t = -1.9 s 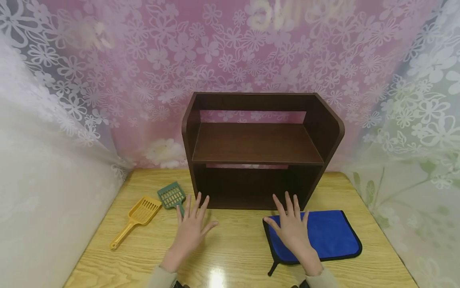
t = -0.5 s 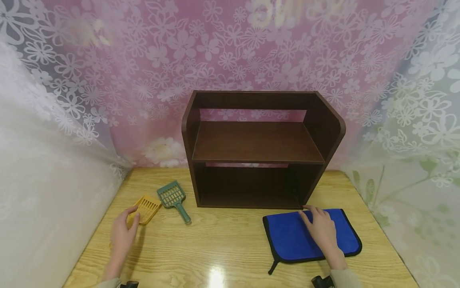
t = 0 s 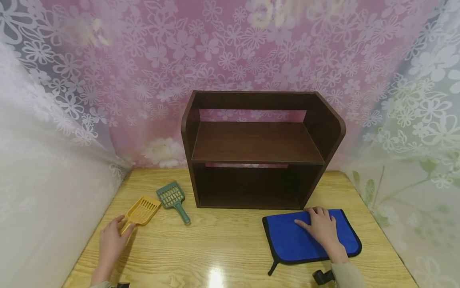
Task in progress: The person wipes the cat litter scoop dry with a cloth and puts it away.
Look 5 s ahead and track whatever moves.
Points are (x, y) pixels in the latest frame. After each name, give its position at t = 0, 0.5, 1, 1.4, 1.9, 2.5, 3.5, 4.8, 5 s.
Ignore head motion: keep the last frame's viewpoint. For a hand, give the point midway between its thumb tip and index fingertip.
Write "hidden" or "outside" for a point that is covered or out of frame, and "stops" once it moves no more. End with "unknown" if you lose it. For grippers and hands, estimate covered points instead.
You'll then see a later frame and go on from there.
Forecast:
yellow litter scoop: (139, 215) (140, 215) (140, 215) (140, 215) (141, 215) (142, 209) (175, 213) (211, 217) (217, 215)
blue cloth with black trim: (310, 236) (309, 236) (305, 236) (299, 234) (292, 229) (290, 227) (291, 229) (286, 242) (287, 243)
left hand: (135, 219) (136, 223) (136, 224) (136, 224) (137, 225) (138, 221) (170, 224) (207, 227) (212, 224)
right hand: (304, 215) (305, 219) (308, 215) (306, 208) (305, 211) (304, 211) (302, 213) (293, 215) (292, 210)

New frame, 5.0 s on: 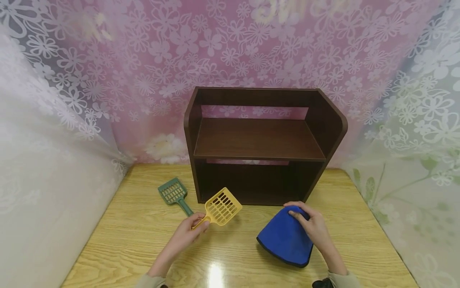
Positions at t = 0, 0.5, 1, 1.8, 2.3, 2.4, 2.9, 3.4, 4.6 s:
yellow litter scoop: (218, 210) (233, 210) (244, 210) (246, 211) (247, 218) (247, 219) (248, 216) (249, 214) (246, 206)
blue cloth with black trim: (287, 238) (286, 232) (293, 230) (291, 215) (282, 223) (283, 223) (281, 222) (281, 221) (281, 218)
left hand: (214, 219) (226, 217) (235, 215) (242, 216) (247, 220) (247, 220) (246, 219) (247, 216) (243, 212)
right hand: (293, 207) (291, 203) (286, 199) (258, 204) (252, 204) (255, 202) (258, 200) (254, 202) (258, 202)

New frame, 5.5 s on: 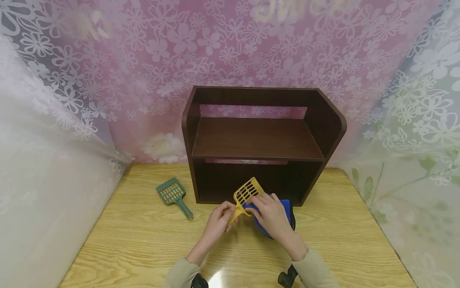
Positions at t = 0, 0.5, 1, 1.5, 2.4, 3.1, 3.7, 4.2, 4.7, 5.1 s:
yellow litter scoop: (244, 199) (245, 203) (242, 199) (240, 192) (242, 201) (242, 201) (251, 217) (255, 224) (249, 223) (254, 225)
blue cloth with black trim: (279, 218) (280, 218) (272, 218) (255, 228) (270, 219) (264, 227) (275, 228) (274, 235) (278, 231) (276, 235)
left hand: (240, 209) (240, 209) (236, 209) (236, 203) (233, 211) (233, 210) (237, 219) (241, 219) (235, 218) (240, 220)
right hand: (251, 206) (257, 206) (272, 188) (257, 200) (281, 187) (273, 192) (274, 191) (261, 201) (269, 200) (264, 203)

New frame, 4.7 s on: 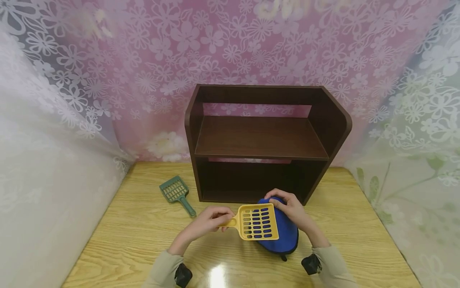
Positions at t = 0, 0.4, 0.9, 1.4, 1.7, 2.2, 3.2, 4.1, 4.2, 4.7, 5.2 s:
yellow litter scoop: (252, 222) (257, 225) (260, 220) (246, 209) (244, 202) (246, 187) (225, 128) (231, 129) stops
blue cloth with black trim: (281, 230) (279, 235) (263, 240) (274, 233) (275, 235) (273, 241) (273, 242) stops
left hand: (238, 217) (242, 219) (246, 216) (235, 210) (232, 205) (232, 194) (227, 139) (232, 133) (232, 134) (233, 135) (218, 140)
right hand: (272, 199) (267, 202) (261, 203) (277, 199) (279, 201) (276, 207) stops

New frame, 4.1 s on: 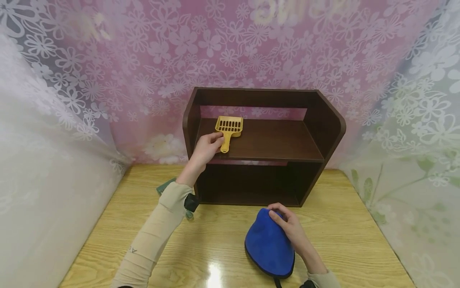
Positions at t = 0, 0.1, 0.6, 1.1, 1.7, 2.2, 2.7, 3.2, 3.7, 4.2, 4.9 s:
green litter scoop: (165, 189) (165, 189) (165, 189) (165, 189) (165, 189) (165, 189) (165, 189) (165, 189) (174, 202) (178, 215) (191, 231)
left hand: (229, 135) (230, 136) (230, 137) (216, 141) (186, 180) (179, 203) (181, 208) (184, 204) (182, 206) (181, 217) (184, 235)

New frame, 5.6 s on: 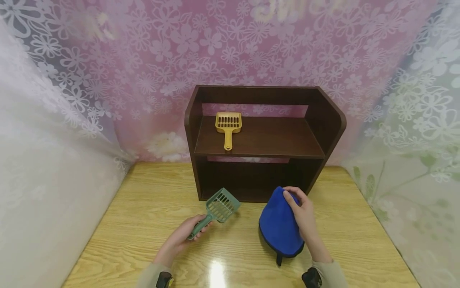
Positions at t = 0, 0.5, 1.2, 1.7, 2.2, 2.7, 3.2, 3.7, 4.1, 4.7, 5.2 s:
green litter scoop: (218, 210) (235, 209) (246, 210) (245, 208) (247, 208) (245, 206) (248, 207) (245, 202) stops
blue cloth with black trim: (281, 224) (285, 207) (271, 213) (275, 205) (279, 214) (273, 205) (278, 217) (273, 203) (280, 216) (276, 210) (281, 216)
left hand: (213, 218) (230, 215) (243, 215) stops
right hand: (289, 190) (293, 175) (261, 188) (249, 205) (259, 194) (249, 204) (261, 197) (252, 207) (262, 205) (253, 215) (265, 205)

